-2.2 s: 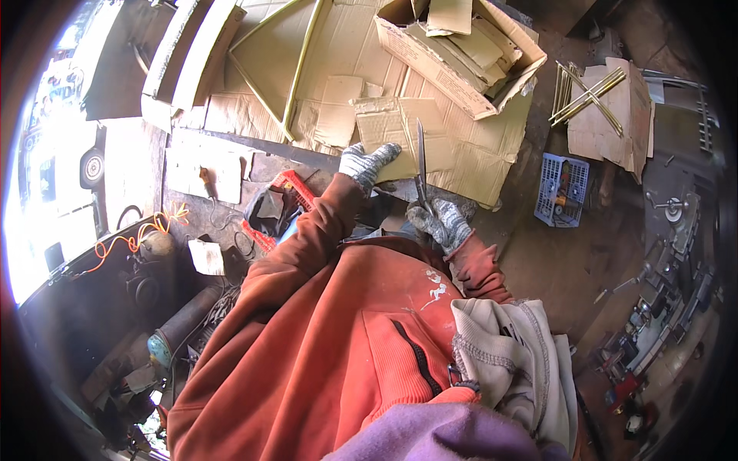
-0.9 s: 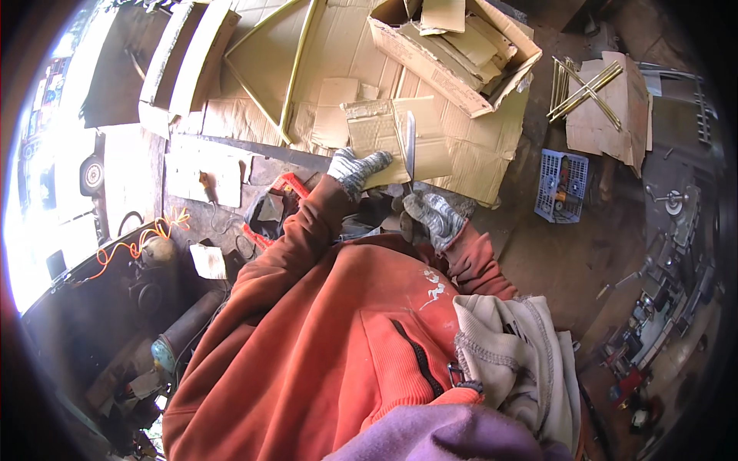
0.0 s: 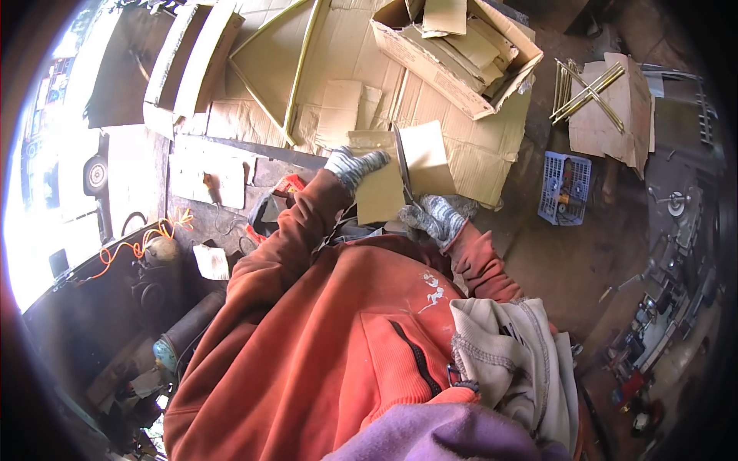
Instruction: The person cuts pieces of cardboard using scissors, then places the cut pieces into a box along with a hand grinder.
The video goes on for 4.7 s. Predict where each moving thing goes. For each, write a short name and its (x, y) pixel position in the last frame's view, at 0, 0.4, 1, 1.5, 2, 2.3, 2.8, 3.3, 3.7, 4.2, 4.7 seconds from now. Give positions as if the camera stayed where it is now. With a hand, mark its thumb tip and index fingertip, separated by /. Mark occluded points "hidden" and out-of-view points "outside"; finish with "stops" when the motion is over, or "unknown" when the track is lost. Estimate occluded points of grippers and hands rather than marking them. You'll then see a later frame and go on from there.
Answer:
large metal scissors: (406, 184) (403, 179) (404, 155) (402, 143) (449, 167) (473, 164) (466, 161) stops
cardboard piece with a taped edge: (376, 179) (374, 176) (380, 182) (374, 180) (360, 116) (369, 115) (352, 136) (388, 128) outside (463, 27) hidden
small rectangular cardboard piece: (428, 158) (424, 157) (396, 151) (396, 151) (396, 151) (396, 151) (378, 159) hidden hidden hidden hidden
small stack of cardboard pieces: (345, 111) (345, 111) (345, 111) (345, 111) (345, 111) (348, 127) (301, 144) (326, 161) hidden hidden hidden
cardboard box of scraps: (457, 55) (457, 55) (457, 55) (457, 55) (457, 55) (457, 55) (457, 55) (457, 55) (457, 55) (457, 55) (477, 52)
left hand: (383, 151)/(384, 148) (383, 157)/(387, 152) (390, 162)/(393, 156) (387, 161)/(395, 147) (361, 120)/(325, 92) (375, 121)/(343, 105) (349, 119)/(348, 107) (377, 110)/(376, 91) (445, 19)/outside (449, 55)/(443, 51) (214, 73)/(188, 62)
right hand: (396, 211)/(401, 217) (392, 208)/(392, 202) (403, 180)/(399, 185) (400, 165)/(398, 178) (437, 204)/(456, 203) (464, 201)/(488, 180) (400, 192)/(434, 153) (432, 143)/(422, 135) (515, 155)/(516, 149) (495, 137)/(496, 126) (475, 106)/(495, 77)

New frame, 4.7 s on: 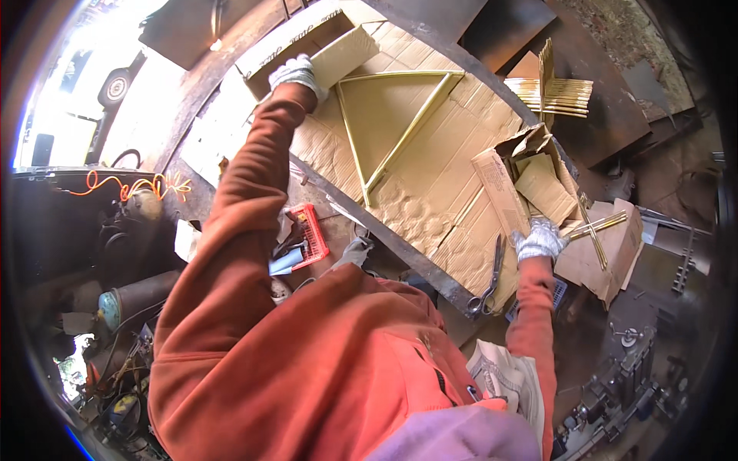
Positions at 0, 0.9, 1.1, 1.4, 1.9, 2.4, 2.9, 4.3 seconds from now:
large metal scissors: (494, 280) (486, 291) (485, 293) (483, 296) (488, 285) (490, 314) (490, 372) (560, 327)
empty printed cardboard carton: (306, 55) (455, 252) (439, 241) (450, 250) (442, 227) (477, 255) (450, 281) (443, 256)
cardboard box of scraps: (533, 190) (540, 162) stops
left hand: (325, 92)/(303, 61) (399, 290)/(423, 251) (402, 287)/(422, 255) (439, 260)/(452, 222) (444, 175)/(443, 163) (465, 228)/(462, 204) (383, 301)/(402, 266) (403, 162)/(400, 148)
right hand: (516, 235)/(538, 217) (538, 266)/(528, 259) (475, 291)/(490, 278) (474, 300)/(496, 289) (482, 296)/(495, 289) (534, 249)/(569, 224) (409, 370)/(434, 358) (556, 336)/(557, 327)

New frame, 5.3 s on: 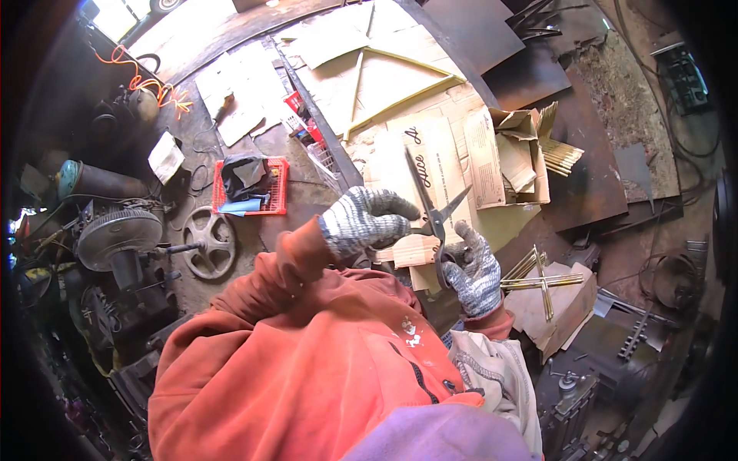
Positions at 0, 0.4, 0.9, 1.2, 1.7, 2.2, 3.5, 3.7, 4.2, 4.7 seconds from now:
large metal scissors: (436, 217) (430, 214) (475, 214) (479, 184) (470, 164) (477, 242) (491, 211) (493, 212) (492, 216) (474, 222)
empty printed cardboard carton: (421, 184) (421, 184) (437, 192) (439, 190) (437, 194) (446, 199) (461, 200) (465, 201) (470, 212) (458, 216)
left hand: (407, 228)/(416, 219) (413, 227)/(419, 229) (443, 163)/(419, 141) (445, 165)/(425, 146) (444, 164)/(424, 145) (437, 162)/(418, 140) (456, 267)/(473, 230) (457, 267)/(473, 234) (428, 260)/(433, 252) (430, 264)/(436, 255)
right hand: (443, 268)/(459, 230) (434, 247)/(442, 208) (463, 220)/(470, 203) (471, 184)/(472, 185) (463, 169)/(465, 172) (476, 257)/(477, 257) (480, 225)/(502, 217) (480, 226)/(502, 219) (477, 226)/(502, 221) (475, 238)/(485, 229)

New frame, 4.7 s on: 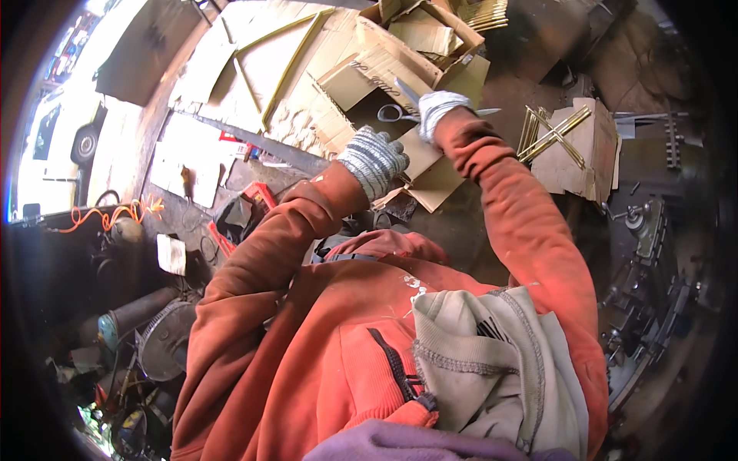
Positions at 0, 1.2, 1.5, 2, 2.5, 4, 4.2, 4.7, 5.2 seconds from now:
large metal scissors: (424, 113) (497, 186) (511, 203) (490, 173) (442, 178) (416, 160) stops
empty printed cardboard carton: (375, 115) (377, 122) (370, 125) (343, 88) (361, 103) (312, 96) (306, 99) (281, 132) (286, 230)
left hand: (396, 179)/(395, 167) (372, 171)/(383, 148) (373, 113)/(374, 121) (317, 129)/(327, 111) (364, 163)/(366, 126) (303, 198)/(305, 186) (301, 207)/(300, 195) (249, 258)/(249, 247) (259, 279)/(241, 264)
right hand: (433, 127)/(439, 112) (505, 208)/(514, 205) (492, 198)/(497, 192) (478, 181)/(466, 164) (434, 158)/(431, 157) (442, 78)/(422, 81) (408, 78)/(385, 76) (332, 224)/(323, 217) (343, 283)/(343, 263)

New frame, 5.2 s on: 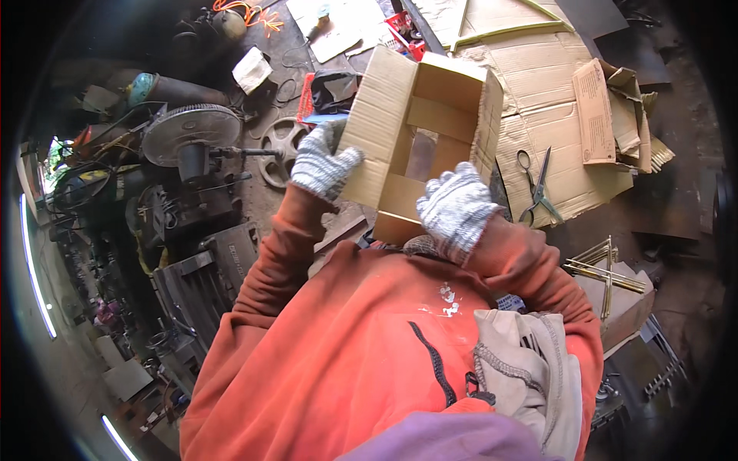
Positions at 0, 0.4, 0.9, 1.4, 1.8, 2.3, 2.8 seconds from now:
empty printed cardboard carton: (424, 138) (344, 150) (290, 191) (276, 194) (295, 216) (319, 206) (316, 208)
left hand: (358, 151)/(352, 125) (270, 192)/(272, 158) (238, 235)/(235, 213) (308, 272)/(300, 261) (290, 266)/(293, 253) (311, 254)/(307, 234) (309, 242)/(314, 225)
right hand: (426, 223)/(438, 208) (408, 180)/(445, 141) (343, 188)/(346, 160) (332, 181)/(347, 142) (324, 269)/(328, 252) (346, 196)/(346, 181) (327, 209)/(326, 193)

